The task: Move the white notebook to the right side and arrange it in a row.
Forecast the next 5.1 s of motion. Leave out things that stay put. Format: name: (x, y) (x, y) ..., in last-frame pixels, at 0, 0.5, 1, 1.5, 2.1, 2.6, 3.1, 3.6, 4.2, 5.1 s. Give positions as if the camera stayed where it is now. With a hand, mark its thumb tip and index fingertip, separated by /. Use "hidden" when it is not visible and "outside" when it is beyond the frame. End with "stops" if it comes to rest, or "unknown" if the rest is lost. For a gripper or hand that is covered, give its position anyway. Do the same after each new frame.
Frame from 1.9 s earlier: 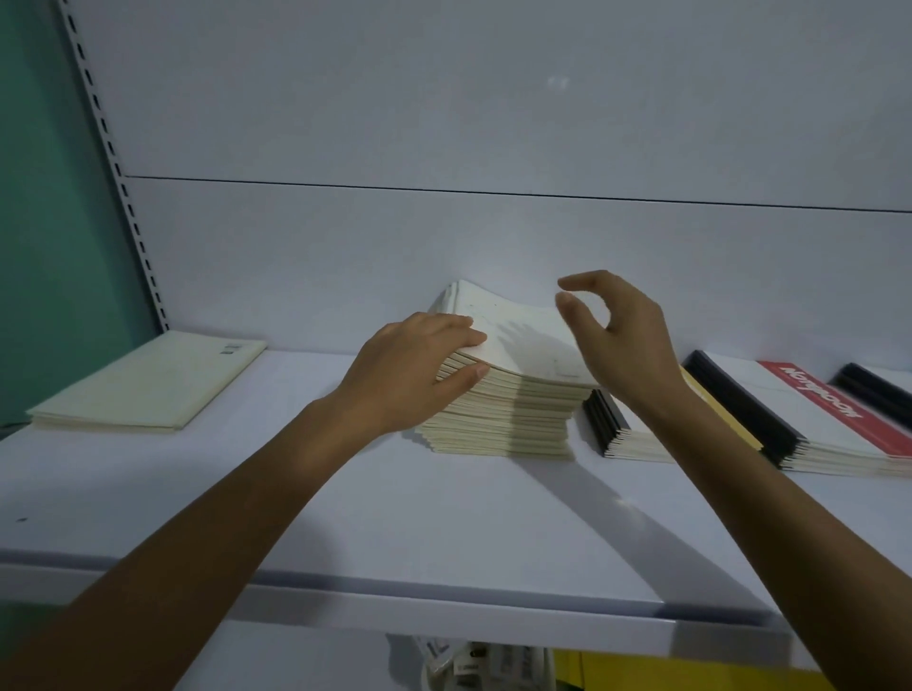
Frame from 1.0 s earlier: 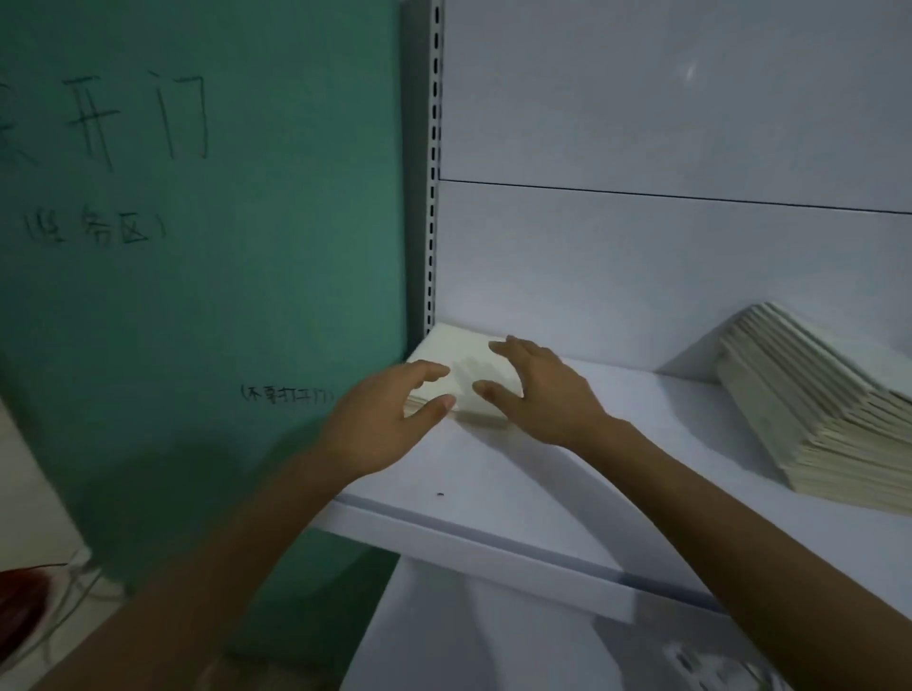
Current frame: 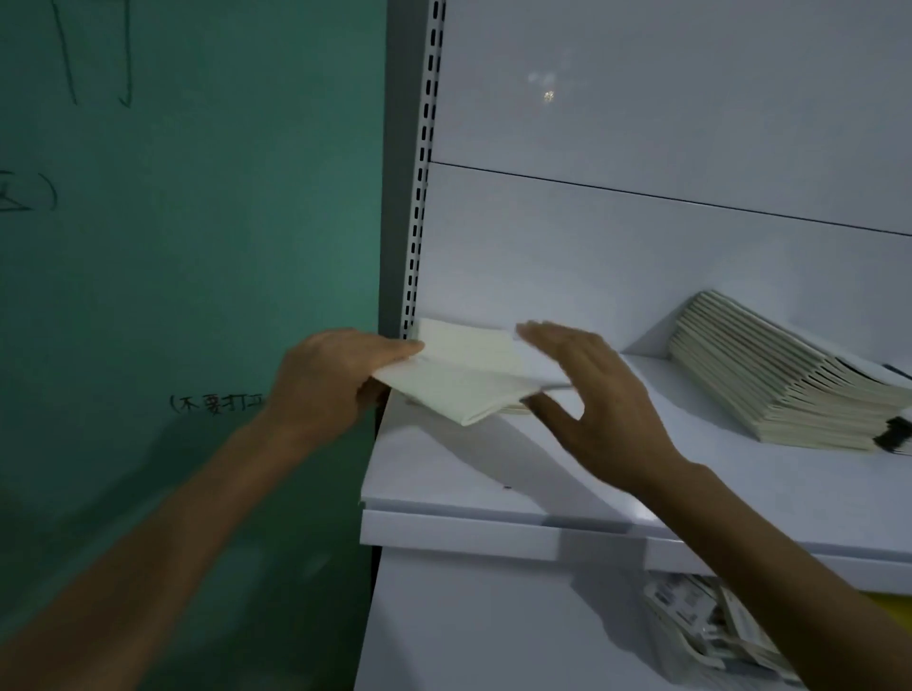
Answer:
white notebook with constellation cover: (463, 382) (299, 332) (361, 306) (366, 307) (407, 291) (702, 351) outside outside (795, 382) hidden
white notebook with faint print: (463, 342) (457, 352) (462, 431) (542, 325) (494, 313) (821, 419) outside outside (809, 336) (837, 336)
left hand: (385, 372)/(412, 347) (282, 340)/(269, 318) (340, 331)/(334, 298) (346, 311)/(337, 283) (463, 291)/(460, 292) (793, 410)/(775, 368) outside outside (797, 312)/(754, 291) (885, 371)/(859, 336)
right hand: (519, 390)/(518, 330) (421, 417)/(448, 355) (453, 542)/(448, 437) (638, 271)/(614, 302) (470, 412)/(464, 364) (817, 577)/(837, 445) outside outside (856, 352)/(847, 356) (841, 328)/(813, 343)

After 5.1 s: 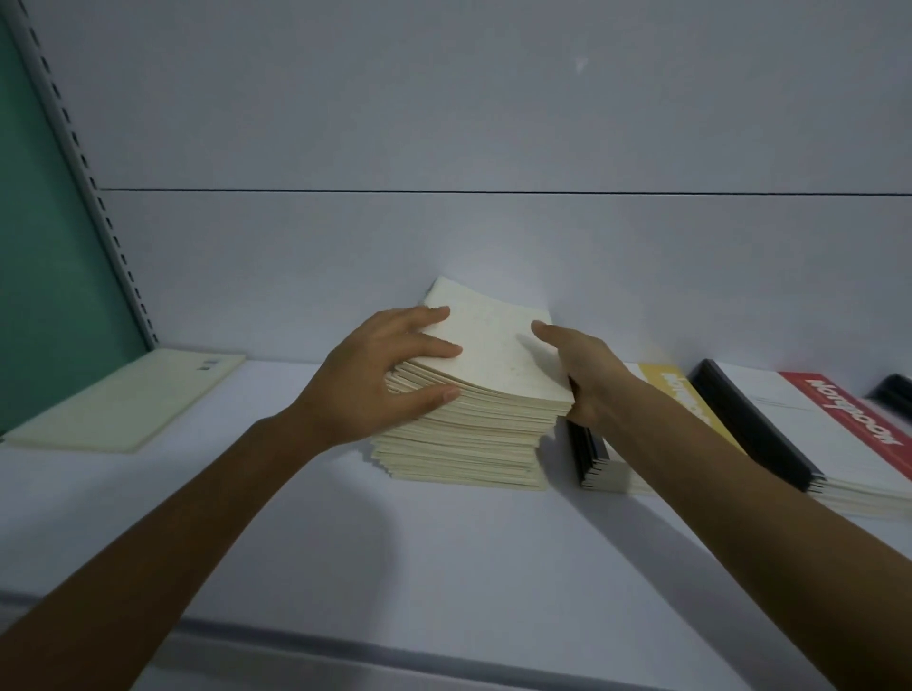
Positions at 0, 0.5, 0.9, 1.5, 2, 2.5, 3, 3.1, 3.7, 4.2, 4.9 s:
white notebook with faint print: (131, 398) (131, 398) (131, 398) (131, 398) (121, 394) (2, 533) outside outside outside outside outside
white notebook with blue constellations: hidden hidden hidden hidden hidden outside outside outside (24, 427) outside outside
left hand: (455, 388)/(462, 342) (442, 402)/(436, 354) (310, 503)/(269, 417) outside outside outside outside outside outside outside outside
right hand: (522, 326)/(526, 345) (558, 326)/(563, 288) (422, 442)/(403, 394) (83, 502)/(101, 462) (37, 452)/(122, 399) outside outside outside outside/(81, 464) (6, 439)/(37, 407) outside

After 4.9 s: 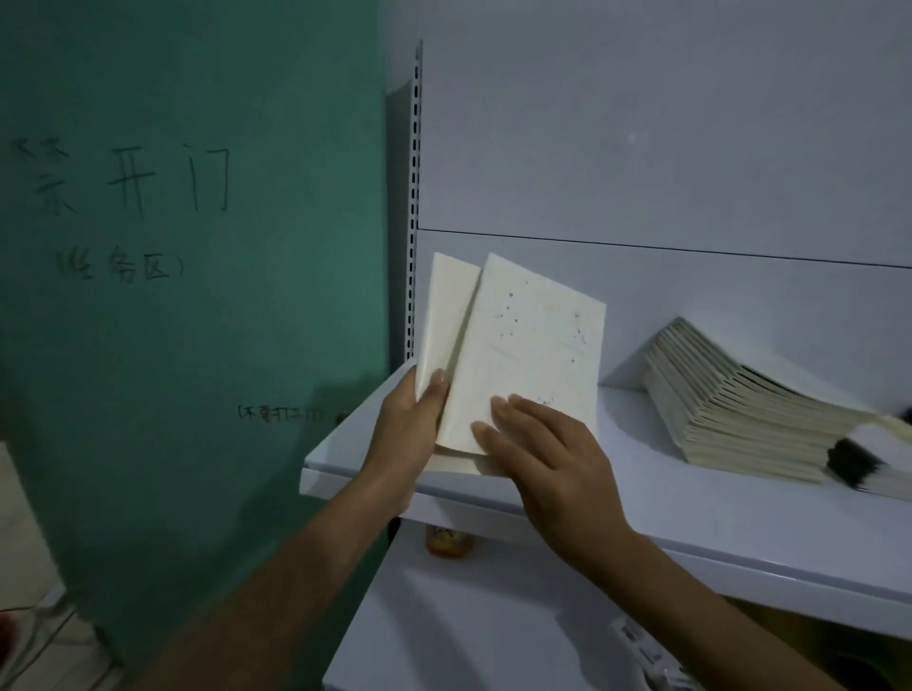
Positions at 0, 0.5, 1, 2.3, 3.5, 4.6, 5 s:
white notebook with faint print: (446, 321) (580, 302) (778, 289) (740, 401) hidden hidden hidden
white notebook with blue constellations: (530, 356) (675, 319) outside (775, 358) (770, 360) (792, 358) (786, 356)
tall stack of white notebooks: (748, 406) (748, 406) (748, 406) (748, 406) (835, 416) (811, 413) (792, 414)
left hand: (441, 361)/(457, 358) (615, 343)/(611, 324) (861, 328)/(857, 322) (736, 345)/(733, 322) (666, 353)/(695, 377) (716, 358)/(774, 392) (713, 352)/(763, 379)
right hand: (497, 446)/(482, 416) (663, 399)/(659, 364) outside (790, 374)/(785, 381) (849, 354)/(776, 379) (822, 356)/(795, 377) (815, 360)/(786, 382)

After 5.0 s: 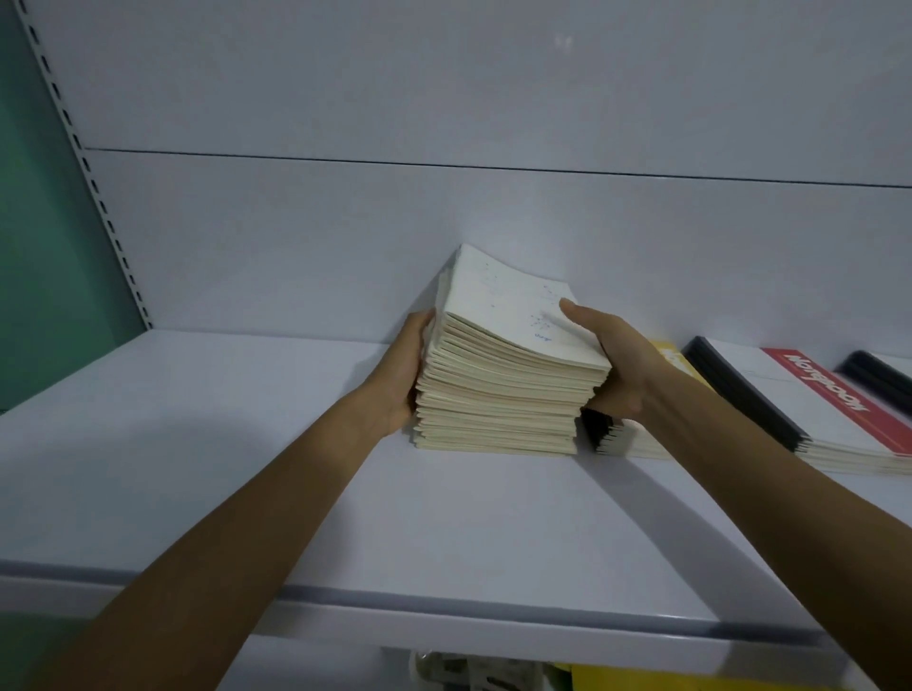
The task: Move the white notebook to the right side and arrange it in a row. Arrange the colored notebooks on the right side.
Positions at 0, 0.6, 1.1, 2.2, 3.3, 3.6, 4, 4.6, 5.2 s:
stack of yellow-striped notebooks: (638, 430) (638, 430) (638, 430) (678, 391) (636, 393) stops
stack of red-striped notebooks: (801, 402) (801, 402) (801, 402) (801, 402) (801, 402) (836, 409) (828, 407) (838, 407) (843, 408)
left hand: (441, 306)/(475, 343) (409, 298)/(396, 283) (588, 438)/(598, 427) (650, 448)/(612, 398) (868, 479)/(833, 391) (824, 449)/(778, 388) (811, 445)/(775, 387) (818, 450)/(776, 383) outside/(908, 425)
right hand: (557, 306)/(532, 335) (595, 277)/(577, 300) (721, 323)/(705, 319) (677, 447)/(684, 422) (896, 477)/(910, 405) (894, 471)/(902, 406) (895, 464)/(889, 417) (894, 467)/(903, 417) outside

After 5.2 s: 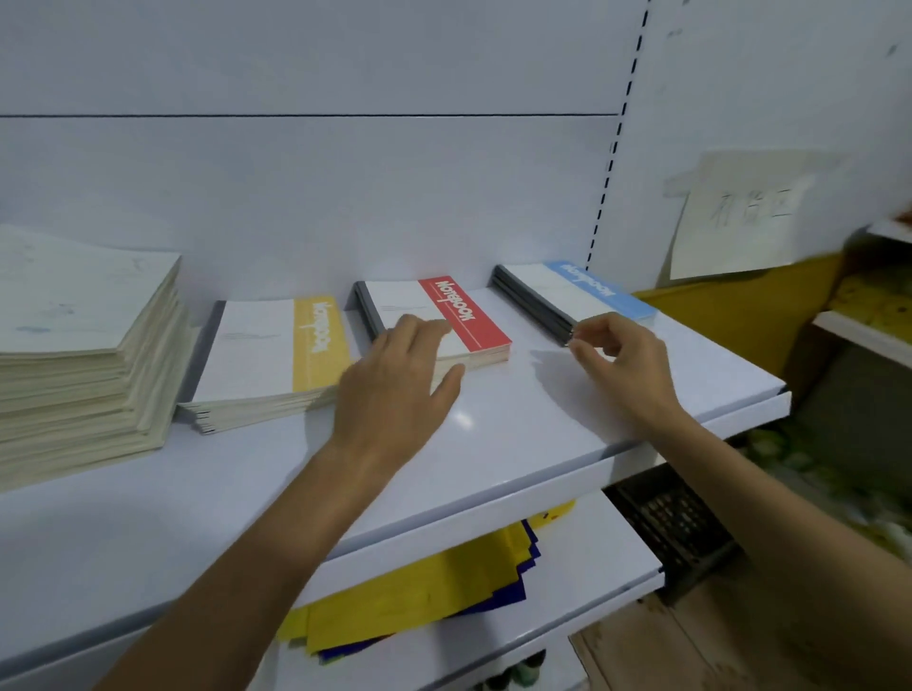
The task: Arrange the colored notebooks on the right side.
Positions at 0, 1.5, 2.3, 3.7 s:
left hand: (458, 368)/(442, 328) (579, 328)/(557, 315) (587, 317)/(551, 310) (582, 332)/(557, 309)
right hand: (571, 339)/(576, 326) (627, 323)/(646, 296) (617, 317)/(630, 297) (620, 322)/(630, 296)

